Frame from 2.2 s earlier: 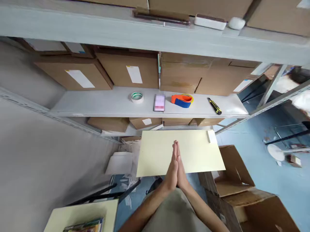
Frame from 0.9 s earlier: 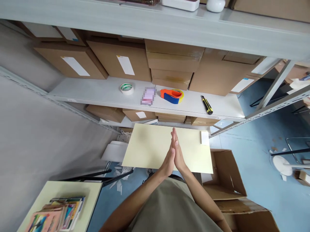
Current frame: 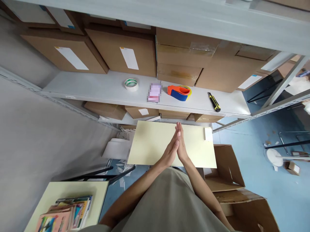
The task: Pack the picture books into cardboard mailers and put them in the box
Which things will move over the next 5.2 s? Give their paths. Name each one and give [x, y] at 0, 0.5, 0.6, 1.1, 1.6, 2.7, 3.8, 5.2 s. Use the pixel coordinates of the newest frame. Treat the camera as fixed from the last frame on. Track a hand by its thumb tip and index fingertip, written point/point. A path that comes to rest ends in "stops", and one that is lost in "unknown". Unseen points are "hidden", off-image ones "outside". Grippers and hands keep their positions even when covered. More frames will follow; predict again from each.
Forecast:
pink picture book with a tree on the cover: [53, 223] [53, 223] [53, 223] [53, 223] [53, 223] [50, 228] [171, 142] [165, 126]
left hand: [180, 140]/[182, 129] [152, 153]/[152, 154] [144, 162]/[144, 165] [110, 189]/[113, 192] outside [45, 231]/[45, 220] [172, 156]/[170, 149] [165, 140]/[165, 132]
right hand: [178, 132]/[178, 121] [169, 133]/[168, 125] [162, 136]/[160, 129] [129, 157]/[130, 146] [61, 219]/[73, 194] [54, 221]/[56, 220] [167, 157]/[170, 144] [166, 134]/[164, 129]

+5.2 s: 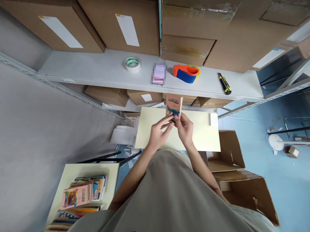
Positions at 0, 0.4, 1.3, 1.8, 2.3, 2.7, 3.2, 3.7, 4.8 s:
pink picture book with a tree on the cover: [173, 108] [169, 108] [170, 107] [160, 106] [168, 112] [165, 114] [164, 115] [164, 115] [180, 114]
left hand: [174, 122]/[173, 115] [163, 116]/[165, 115] [164, 118]/[163, 109] [157, 115]/[159, 112] [159, 116]/[158, 109] [158, 116]/[157, 112] [156, 115]/[151, 117] [157, 115]/[156, 113] [181, 124]/[184, 121]
right hand: [175, 116]/[172, 111] [176, 111]/[171, 112] [173, 110]/[172, 113] [174, 114]/[174, 108] [172, 116]/[170, 118] [171, 116]/[172, 113] [172, 116]/[173, 116] [173, 116]/[173, 116] [175, 117]/[170, 116]

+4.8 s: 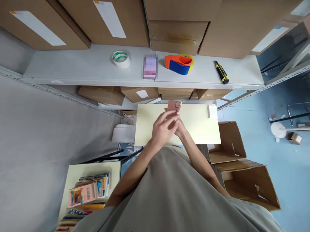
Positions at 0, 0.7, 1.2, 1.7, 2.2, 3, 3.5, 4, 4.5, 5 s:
pink picture book with a tree on the cover: [174, 108] [156, 123] [147, 117] [147, 113] stops
flattened cardboard mailer with white labels: hidden hidden hidden hidden outside outside outside outside outside [139, 159]
left hand: [175, 120]/[179, 115] [153, 127]/[149, 123] [143, 123]/[143, 120] [134, 123]/[135, 121] [94, 160]/[95, 156] outside outside outside unknown
right hand: [169, 112]/[165, 111] [161, 123]/[161, 120] [149, 119]/[151, 117] [147, 117]/[149, 117] [130, 136]/[130, 131] outside outside outside outside [167, 145]/[167, 138]

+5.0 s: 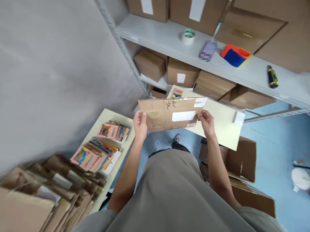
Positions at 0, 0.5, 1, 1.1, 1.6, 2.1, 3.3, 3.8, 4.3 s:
flattened cardboard mailer with white labels: [172, 113] [190, 102] [137, 110] [89, 126] outside [42, 183] stops
white foam wrapping sheet: [161, 107] [161, 107] [161, 107] [161, 107] hidden hidden [157, 107] [159, 107] [147, 103]
left hand: [145, 112]/[146, 113] [169, 99]/[166, 101] [115, 132]/[109, 139] [63, 166]/[58, 175] outside [78, 173]/[70, 166] [156, 114]/[155, 113] [156, 111]/[155, 112] [146, 105]/[147, 107]
right hand: [197, 114]/[197, 111] [210, 105]/[209, 105] [161, 94]/[159, 91] [128, 106]/[125, 96] outside [78, 139]/[89, 134] [155, 110]/[155, 111] [160, 108]/[161, 108] [149, 97]/[150, 97]

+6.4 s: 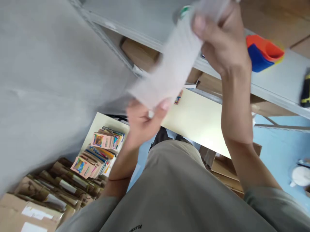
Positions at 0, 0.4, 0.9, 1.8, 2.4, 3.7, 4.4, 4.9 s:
pink picture book with a tree on the cover: [179, 97] [179, 97] [179, 97] [179, 97] [176, 94] [207, 117] [209, 123] [207, 124]
white foam wrapping sheet: hidden [199, 114] [185, 121] [187, 119] [188, 118] [186, 115] [192, 115] [193, 115]

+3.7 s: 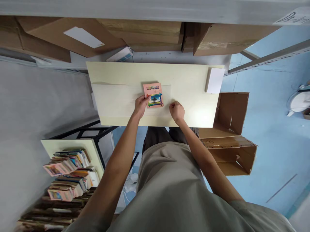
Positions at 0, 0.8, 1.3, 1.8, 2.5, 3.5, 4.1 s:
pink picture book with a tree on the cover: [153, 95] [165, 101] [164, 103] [163, 103] [161, 101] [151, 104] [149, 103]
white foam wrapping sheet: [132, 103] [138, 100] [134, 102] [130, 100] [126, 100] [123, 103] [123, 103]
left hand: [153, 95]/[149, 99] [163, 101]/[161, 105] [159, 101]/[159, 102] [160, 104]/[158, 100] [173, 109]/[164, 103] unknown
right hand: [171, 105]/[170, 106] [184, 103]/[186, 104] [170, 105]/[171, 101] [166, 105]/[163, 96] [166, 103]/[163, 99] [151, 93]/[152, 89] [151, 102]/[147, 94]

